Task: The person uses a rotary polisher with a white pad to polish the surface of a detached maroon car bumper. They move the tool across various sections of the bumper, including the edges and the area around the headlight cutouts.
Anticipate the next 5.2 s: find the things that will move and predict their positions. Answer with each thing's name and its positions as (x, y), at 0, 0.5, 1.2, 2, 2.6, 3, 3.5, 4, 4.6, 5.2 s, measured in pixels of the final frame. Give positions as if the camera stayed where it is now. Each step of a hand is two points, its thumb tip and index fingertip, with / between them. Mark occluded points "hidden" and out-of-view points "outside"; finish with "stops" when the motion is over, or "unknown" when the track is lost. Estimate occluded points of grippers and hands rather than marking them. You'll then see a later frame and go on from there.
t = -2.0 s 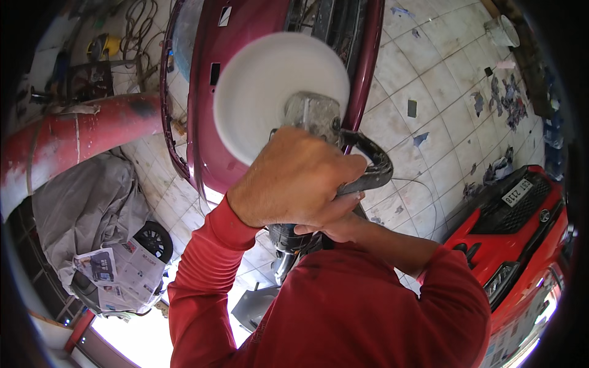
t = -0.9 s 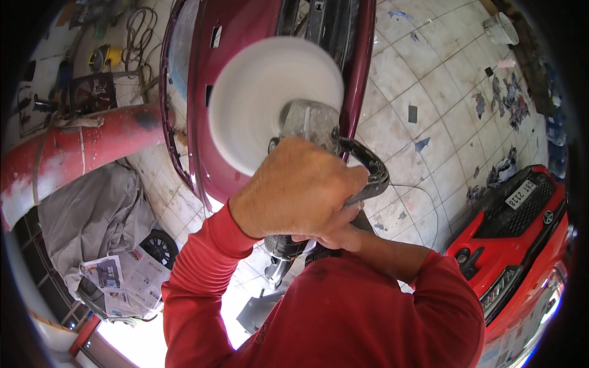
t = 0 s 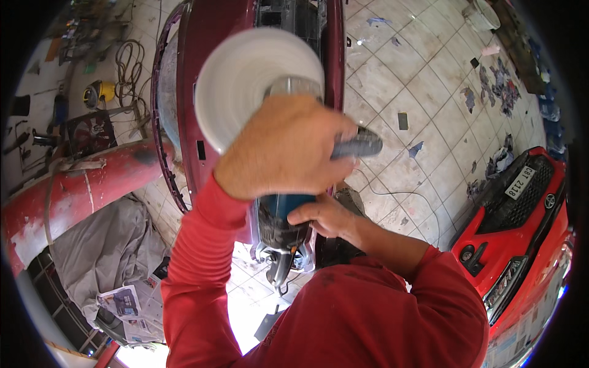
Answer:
rotary polisher with white pad: (285, 136) (287, 225) (294, 75) outside outside (294, 57) outside outside outside outside
left hand: (341, 160)/(340, 136) (328, 257)/(327, 242) (354, 78)/(352, 54) outside outside (355, 52)/(349, 31) outside outside outside outside
right hand: (287, 219)/(275, 194) (298, 281)/(286, 262) (303, 173)/(285, 152) (299, 48)/(282, 48) (297, 58)/(278, 65) (302, 149)/(286, 136) (313, 51)/(296, 54) outside outside/(281, 13) outside

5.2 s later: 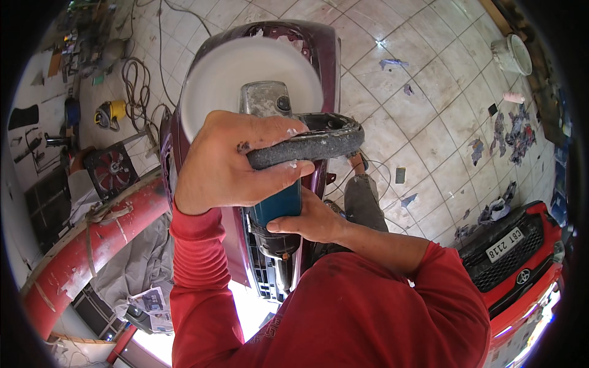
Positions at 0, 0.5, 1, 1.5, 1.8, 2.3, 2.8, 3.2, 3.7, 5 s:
rotary polisher with white pad: (267, 138) (271, 132) (267, 186) (266, 194) (266, 219) (267, 233) (269, 232) (276, 278) (273, 265) (273, 287)
left hand: (286, 169)/(294, 133) (309, 131)/(302, 103) (288, 237)/(303, 205) (287, 244)/(297, 214) (289, 268)/(297, 243) (299, 282)/(300, 265) (296, 276)/(301, 260) (297, 316)/(301, 305) (299, 297)/(300, 283) (298, 318)/(296, 308)
right hand: (268, 230)/(264, 191) (269, 202)/(266, 178) (271, 272)/(270, 233) (277, 275)/(273, 237) (280, 289)/(275, 254) (286, 298)/(277, 277) (283, 294)/(276, 264) (291, 317)/(284, 304) (283, 306)/(281, 279) (284, 314)/(281, 296)

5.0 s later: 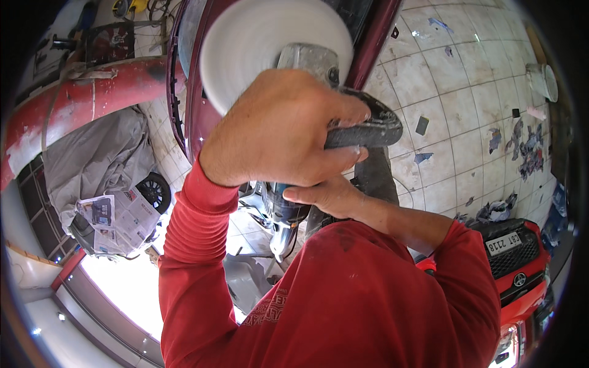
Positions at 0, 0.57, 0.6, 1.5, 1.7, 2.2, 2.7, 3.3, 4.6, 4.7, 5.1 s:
rotary polisher with white pad: (297, 101) (265, 214) (265, 214) (260, 211) (260, 227) (264, 224) (260, 232) (268, 221) (261, 242) (262, 247) (264, 239)
left hand: (348, 155)/(351, 126) (284, 263)/(292, 244) (282, 265)/(290, 246) (276, 258)/(287, 241) (272, 272)/(279, 258) (276, 271)/(285, 259) (275, 277)/(283, 262) (285, 267)/(293, 252) (272, 283)/(278, 272) (271, 282)/(277, 272) (279, 274)/(286, 263)
right hand: (284, 193)/(281, 170) (275, 272)/(271, 249) (274, 274)/(270, 250) (260, 264)/(256, 241) (263, 274)/(262, 255) (267, 272)/(268, 253) (265, 282)/(262, 263) (268, 269)/(269, 246) (265, 281)/(263, 267) (264, 282)/(264, 269) (259, 272)/(260, 255)

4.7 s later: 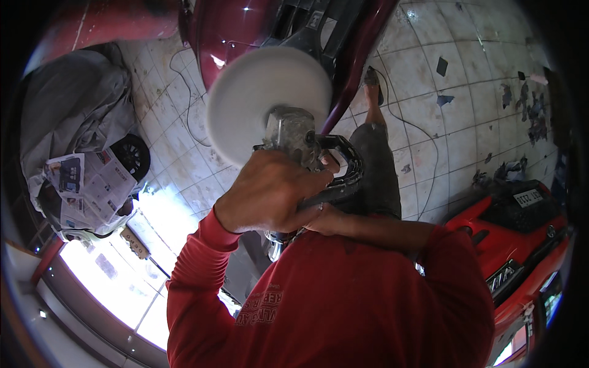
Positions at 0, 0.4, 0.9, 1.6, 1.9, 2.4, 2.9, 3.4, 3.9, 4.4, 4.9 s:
rotary polisher with white pad: (284, 147) (296, 116) (298, 118) (288, 145) (285, 139) (285, 164) (293, 137) (299, 128) (277, 249) (356, 181) (343, 188)
left hand: (310, 207)/(325, 177) (337, 172)/(352, 142) (352, 160)/(362, 135) (320, 201)/(334, 178) (299, 208)/(321, 187) (294, 222)/(311, 202) (310, 201)/(327, 183) (317, 202)/(331, 177) (295, 281)/(287, 274) (357, 182)/(341, 173) (341, 192)/(331, 185)
right hand: (280, 228)/(278, 207) (276, 203)/(276, 176) (284, 210)/(274, 177) (268, 220)/(267, 196) (265, 215)/(266, 186) (269, 226)/(268, 206) (273, 207)/(275, 186) (293, 206)/(293, 188) (331, 243)/(311, 213) (400, 197)/(397, 159) (384, 197)/(377, 162)

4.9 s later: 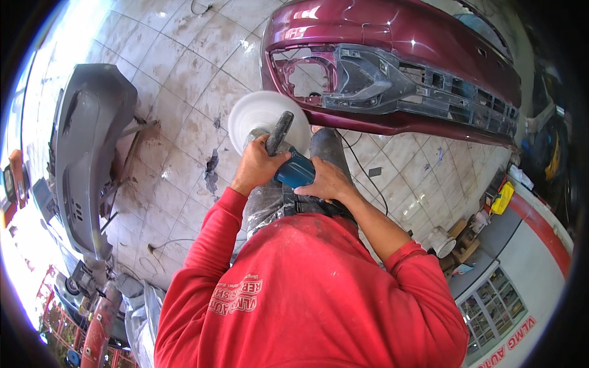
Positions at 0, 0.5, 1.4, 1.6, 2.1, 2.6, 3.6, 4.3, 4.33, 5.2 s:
rotary polisher with white pad: (279, 155) (333, 159) (342, 167) (351, 172) (295, 152) (338, 158) (324, 167) (351, 171) (351, 171) (296, 188)
left hand: (286, 155)/(276, 142) (352, 190)/(344, 171) (356, 199)/(353, 182) (366, 201)/(364, 186) (295, 155)/(294, 142) (349, 183)/(347, 169) (337, 188)/(333, 174) (377, 207)/(374, 195) (376, 206)/(372, 193) (305, 203)/(301, 190)
right hand: (299, 193)/(314, 167) (419, 126)/(396, 126) (407, 114)/(397, 115) (407, 114)/(397, 115) (413, 114)/(403, 119) (412, 116)/(404, 118) (413, 115)/(405, 118) (405, 114)/(398, 117) (405, 114)/(398, 117) (349, 191)/(346, 162)

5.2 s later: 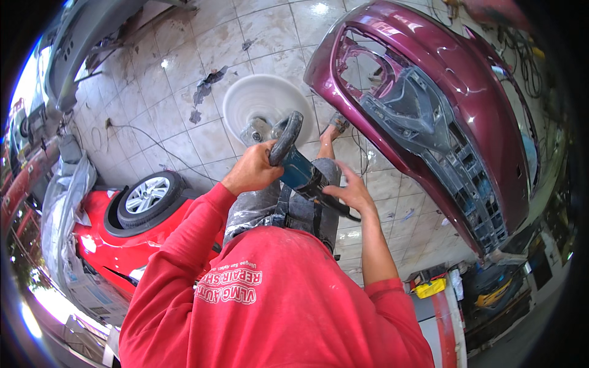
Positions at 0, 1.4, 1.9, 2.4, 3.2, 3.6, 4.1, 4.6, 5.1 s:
rotary polisher with white pad: (279, 149) (296, 54) (280, 76) (246, 28) (265, 30) (293, 35) (291, 42) (288, 39) (290, 49)
maroon car bumper: (451, 133) (451, 133) (451, 133) (451, 133) (451, 133) (409, 120) (426, 111) (422, 104) (427, 108)
left hand: (279, 170)/(283, 154) (305, 30)/(303, 26) (277, 54)/(267, 58) (238, 8)/(236, 5) (251, 51)/(253, 43) (284, 48)/(288, 41) (277, 59)/(280, 51) (280, 53)/(286, 45) (269, 69)/(276, 62)
right hand: (324, 188)/(338, 160) (302, 61)/(298, 74) (274, 105)/(289, 102) (230, 63)/(252, 57) (320, 132)/(310, 113) (328, 121)/(339, 106) (336, 108)/(350, 95) (337, 103)/(349, 87) (338, 105)/(352, 89)

